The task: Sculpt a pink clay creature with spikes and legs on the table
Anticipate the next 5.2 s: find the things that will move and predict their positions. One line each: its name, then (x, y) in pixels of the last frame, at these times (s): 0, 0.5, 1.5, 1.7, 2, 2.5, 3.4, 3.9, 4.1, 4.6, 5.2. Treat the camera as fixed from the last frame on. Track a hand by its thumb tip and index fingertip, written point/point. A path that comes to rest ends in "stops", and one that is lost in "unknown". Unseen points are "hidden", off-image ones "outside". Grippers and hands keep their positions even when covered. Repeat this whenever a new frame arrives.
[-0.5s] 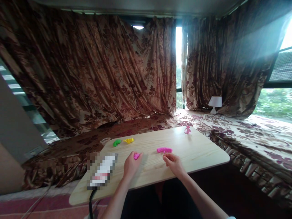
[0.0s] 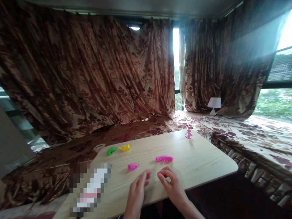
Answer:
left hand: (145, 172)/(149, 170) (154, 183)/(154, 180) (135, 176)/(149, 162) (135, 177)/(154, 165) (136, 177)/(148, 163) (132, 176)/(151, 165) (131, 175)/(145, 162) (135, 176)/(145, 161) (134, 173)/(152, 163) (138, 174)/(152, 162) (136, 178)/(148, 164)
right hand: (159, 175)/(157, 178) (156, 184)/(150, 180) (132, 206)/(134, 173) (141, 187)/(142, 164) (135, 194)/(137, 168) (144, 186)/(140, 168) (135, 202)/(133, 176) (132, 202)/(132, 175) (141, 188)/(140, 168) (141, 177)/(140, 162) (136, 187)/(136, 167)

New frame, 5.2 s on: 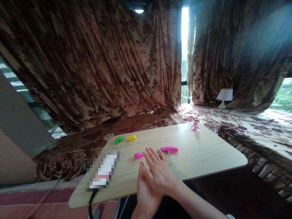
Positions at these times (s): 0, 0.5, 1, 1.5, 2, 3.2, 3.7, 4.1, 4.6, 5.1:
small pink clay strip: hidden (158, 177) (157, 172) (161, 167) (164, 168) (166, 171) (167, 171) (167, 172) (185, 161) hidden
left hand: (142, 165)/(153, 153) (149, 164)/(160, 156) (147, 161)/(162, 154) (163, 169)/(163, 167) (159, 168)/(161, 168) (164, 170)/(164, 172) (164, 170)/(166, 174) (163, 171)/(167, 174) (166, 143)/(165, 141) (173, 149)/(172, 148)
right hand: (142, 173)/(142, 155) (151, 149)/(150, 143) (162, 175)/(157, 172) (166, 169)/(162, 170) (169, 169)/(167, 170) (166, 173)/(164, 174) (168, 172)/(165, 175) (167, 174)/(165, 168) (186, 158)/(182, 155) (181, 153)/(179, 151)

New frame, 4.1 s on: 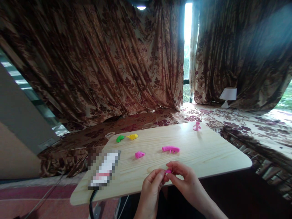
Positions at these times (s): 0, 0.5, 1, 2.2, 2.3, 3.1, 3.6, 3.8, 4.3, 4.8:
long pink clay creature with legs: (171, 149) (172, 149) (174, 146) (177, 154) (177, 154) (174, 153) (173, 152) (172, 151) (174, 151) (170, 149)
small pink clay strip: (168, 172) (187, 161) hidden hidden hidden hidden hidden hidden hidden hidden
left hand: (164, 171)/(168, 175) (167, 143)/(166, 140) (175, 149)/(173, 148) (179, 149)/(179, 153) (179, 149)/(179, 152) (176, 147)/(177, 150) (175, 150)/(175, 153) (174, 148)/(174, 152) (176, 149)/(175, 153) (170, 146)/(170, 143)
right hand: (168, 175)/(166, 168) (188, 158)/(184, 155) (183, 153)/(181, 151) (183, 151)/(179, 152) (183, 151)/(179, 151) (180, 153)/(177, 151) (178, 154)/(177, 158) (177, 154)/(176, 158) (179, 153)/(177, 159) (184, 153)/(181, 152)

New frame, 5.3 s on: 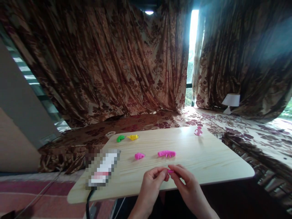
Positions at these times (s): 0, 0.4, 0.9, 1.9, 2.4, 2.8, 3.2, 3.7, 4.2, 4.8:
small pink clay strip: (170, 172) (169, 172) (168, 173) hidden hidden hidden hidden hidden hidden (162, 168)
left hand: (168, 169)/(172, 175) (168, 171)/(172, 176) (166, 171)/(169, 173) (150, 159)/(169, 153) (148, 159)/(163, 149) (150, 163)/(163, 153) (145, 159)/(160, 151) unknown
right hand: (172, 174)/(168, 170) (171, 174)/(167, 175) (173, 176)/(167, 175) (158, 173)/(160, 149) (144, 186)/(145, 155) (144, 183)/(146, 155) (149, 174)/(152, 151) (140, 199)/(140, 167) (147, 179)/(147, 157) (167, 169)/(165, 168)

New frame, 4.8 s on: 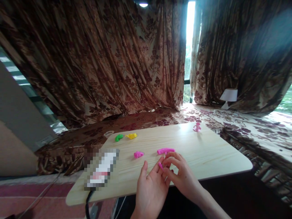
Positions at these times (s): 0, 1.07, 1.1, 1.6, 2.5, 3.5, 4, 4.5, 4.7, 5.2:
small pink clay strip: (161, 165) (151, 165) (148, 165) (120, 172) (149, 168) (160, 170) (159, 173) (161, 176) (161, 175) (164, 176)
left hand: (152, 160)/(164, 154) (151, 165)/(149, 164) (148, 165)/(146, 164) (119, 172)/(119, 167) (148, 173)/(148, 169) (120, 167)/(119, 159) (120, 171)/(121, 164) (156, 180)/(161, 174) (156, 179)/(160, 175) (161, 180)/(164, 177)
right hand: (166, 167)/(164, 166) (164, 159)/(162, 163) (164, 156)/(162, 160) (133, 153)/(133, 150) (151, 169)/(149, 171) (160, 173)/(157, 174) (159, 175)/(156, 176) (165, 176)/(157, 181) (170, 176)/(164, 167) (168, 176)/(166, 178)

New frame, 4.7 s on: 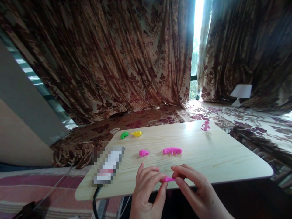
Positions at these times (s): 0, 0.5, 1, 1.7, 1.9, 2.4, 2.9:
left hand: (164, 183)/(168, 179) (169, 185)/(172, 182) (168, 180)/(173, 181) (167, 175)/(176, 179) (166, 175)/(174, 177) (166, 175)/(173, 173) (166, 175)/(171, 175)
right hand: (179, 181)/(172, 171) (176, 181)/(174, 183) (175, 179)/(172, 181) (173, 182)/(166, 184) (172, 182)/(164, 179) (171, 178)/(165, 178) (170, 180)/(165, 177)

